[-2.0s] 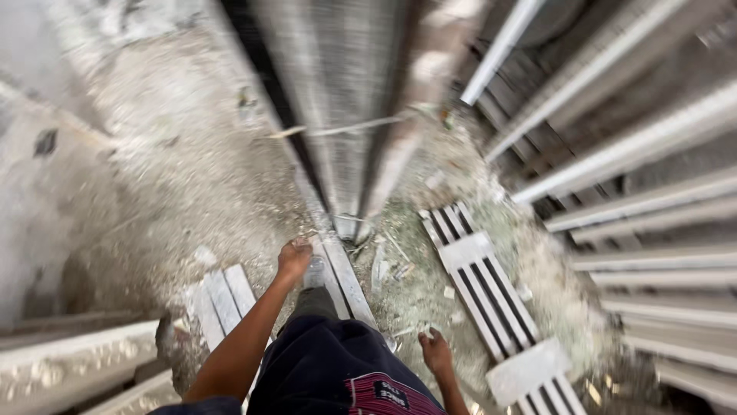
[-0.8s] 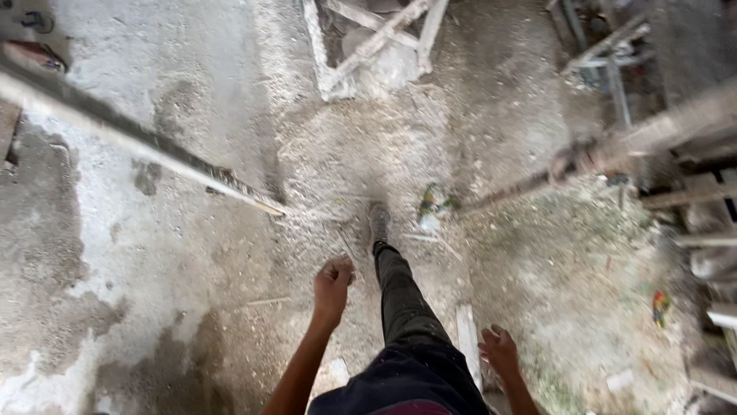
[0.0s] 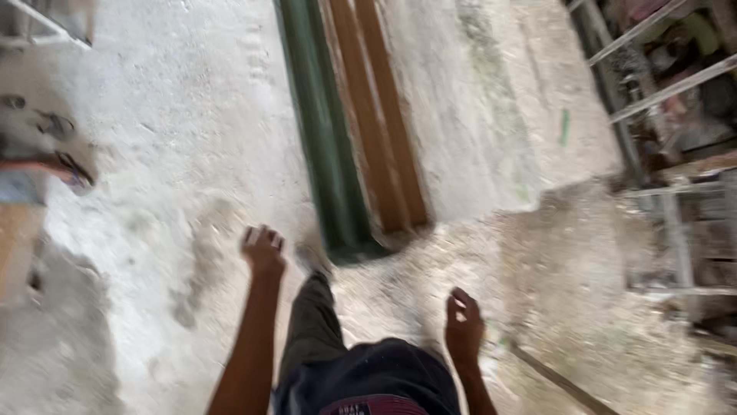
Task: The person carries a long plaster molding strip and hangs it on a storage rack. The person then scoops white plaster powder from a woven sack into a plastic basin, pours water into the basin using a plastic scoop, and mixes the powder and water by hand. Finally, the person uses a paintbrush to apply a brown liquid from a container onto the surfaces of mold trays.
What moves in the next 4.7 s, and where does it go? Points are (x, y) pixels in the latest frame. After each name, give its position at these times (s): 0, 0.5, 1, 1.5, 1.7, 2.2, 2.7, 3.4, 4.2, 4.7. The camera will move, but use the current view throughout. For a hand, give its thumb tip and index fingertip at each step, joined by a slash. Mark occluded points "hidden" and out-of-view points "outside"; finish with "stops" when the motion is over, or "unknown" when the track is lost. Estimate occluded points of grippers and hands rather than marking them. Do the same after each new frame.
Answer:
long brown mold tray: (371, 104) (371, 104) (371, 104) (371, 104) (336, 5) outside outside outside stops
long green mold tray: (320, 127) (320, 127) (320, 127) (320, 127) (320, 127) (320, 127) (320, 127) (294, 73) (300, 49) (369, 120)
left hand: (256, 229)/(257, 230) (201, 125)/(202, 127) outside outside outside outside outside outside outside outside
right hand: (450, 296)/(455, 288) (344, 126)/(350, 125) (299, 13)/(296, 21) (332, 22)/(325, 18) (325, 10)/(324, 8) outside outside (260, 17)/(241, 30) outside/(259, 4) outside

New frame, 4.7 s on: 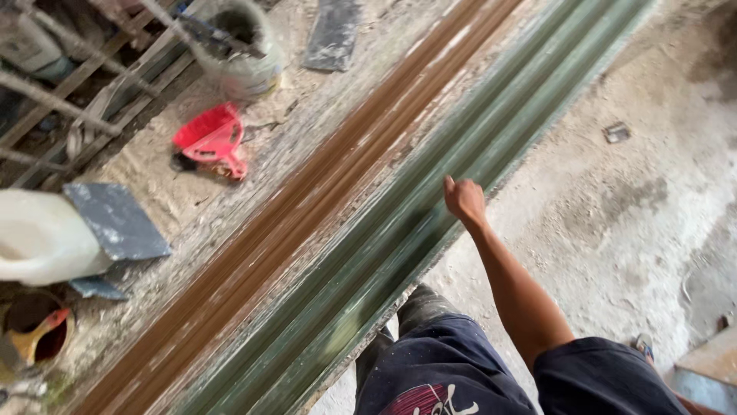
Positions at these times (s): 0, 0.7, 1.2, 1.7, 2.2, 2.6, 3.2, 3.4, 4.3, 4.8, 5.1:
long brown mold tray: (299, 210) (319, 177) (299, 207) (296, 205) (252, 182) stops
left hand: (211, 353)/(223, 355) (185, 339)/(193, 340) (182, 340)/(194, 340) (171, 323)/(182, 314) (260, 376)/(285, 377) outside outside outside outside outside outside
right hand: (436, 166)/(448, 185) (370, 129)/(375, 148) (374, 119)/(382, 139) (366, 117)/(363, 127) (351, 167)/(362, 159) (286, 286)/(285, 252) outside outside outside outside outside

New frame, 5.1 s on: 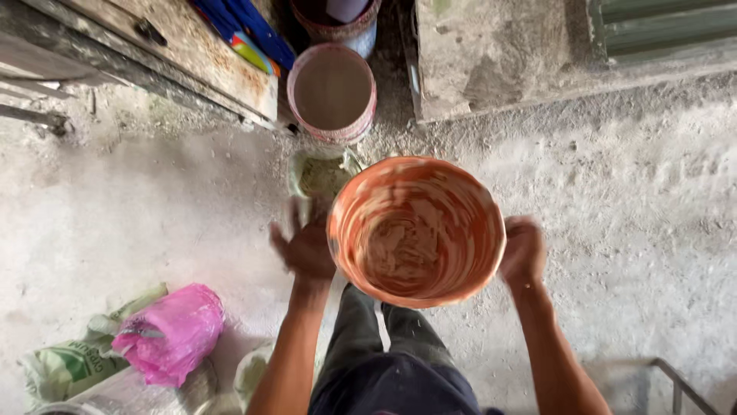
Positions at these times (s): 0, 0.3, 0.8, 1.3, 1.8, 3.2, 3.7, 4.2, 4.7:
orange plastic bucket: (416, 232) (413, 242) (386, 203) (389, 255) (391, 276) (325, 115) (346, 179) (355, 182) (348, 188)
left hand: (303, 216)/(334, 190) (301, 223)/(335, 197) (274, 213)/(288, 178) (261, 210)/(281, 194) (277, 260)/(303, 220) (261, 121)/(291, 122) (341, 166)/(339, 182) (389, 236)/(376, 235) (375, 260)/(358, 257)
right hand: (508, 226)/(493, 215) (480, 279)/(467, 276) (533, 243)/(510, 221) (534, 237)/(509, 213) (477, 246)/(448, 228) unknown

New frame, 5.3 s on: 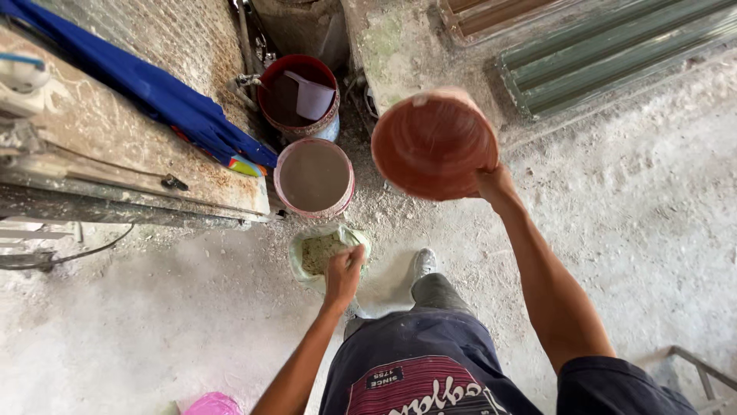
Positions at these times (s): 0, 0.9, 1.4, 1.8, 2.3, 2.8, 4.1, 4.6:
orange plastic bucket: (434, 145) (434, 152) (399, 151) (436, 147) (438, 154) (436, 146) (461, 123) (390, 224)
left hand: (360, 248)/(361, 253) (362, 242)/(350, 237) (372, 202)/(361, 200) (393, 201)/(390, 203) (393, 211)/(403, 227) (417, 233)/(384, 219) (356, 255)/(360, 269) (340, 258)/(300, 241)
right hand: (477, 164)/(475, 160) (472, 170)/(477, 150) (443, 201)/(435, 188) (452, 205)/(443, 189) (435, 219)/(421, 220) (440, 211)/(425, 212) (463, 179)/(466, 189) (425, 218)/(432, 187)

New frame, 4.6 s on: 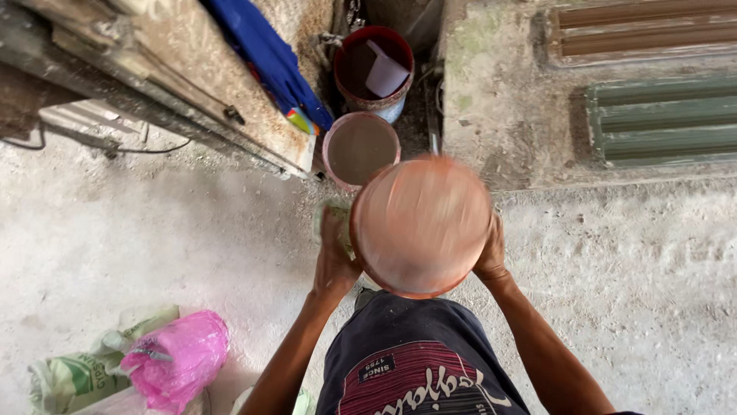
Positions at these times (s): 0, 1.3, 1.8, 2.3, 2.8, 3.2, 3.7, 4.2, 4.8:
orange plastic bucket: (421, 227) (346, 219) (371, 228) (375, 203) (365, 180) (367, 179) (359, 160) (357, 157) (351, 175)
lilac plastic water scoop: (386, 74) (386, 74) (377, 93) (365, 78) (370, 85) (358, 92) (366, 84) (371, 93) (368, 150)
left hand: (363, 242)/(332, 214) (323, 244)/(327, 244) (355, 248)/(348, 245) (363, 223)/(354, 223) (357, 200)/(349, 202) (359, 199)/(349, 202) (352, 181)/(344, 185) (358, 179)/(346, 175) (359, 206)/(348, 196)
right hand: (458, 233)/(477, 205) (386, 105)/(391, 111) (385, 79)/(375, 69) (382, 75)/(383, 76) (388, 104)/(390, 96) (371, 94)/(381, 109) (383, 91)/(397, 98) (389, 112)/(402, 108) (398, 171)/(395, 169)

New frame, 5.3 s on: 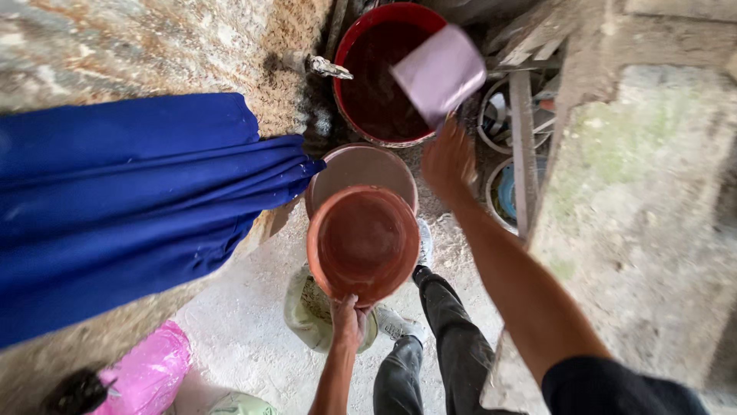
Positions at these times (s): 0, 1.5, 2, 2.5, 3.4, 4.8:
orange plastic bucket: (363, 244) (363, 221) (334, 231) (330, 254) (335, 279) (339, 256)
lilac plastic water scoop: (440, 75) (392, 117) (376, 181) (354, 231) (404, 78) (382, 217)
left hand: (356, 295)/(345, 277) (355, 270)/(353, 259) (338, 281)/(324, 261) (337, 298)/(325, 277) (332, 322)/(327, 307) (339, 302)/(331, 279)
right hand: (432, 145)/(452, 121) (428, 140)/(441, 144) (409, 212)/(426, 216) (394, 274)/(395, 261) (410, 125)/(417, 102) (413, 267)/(425, 262)

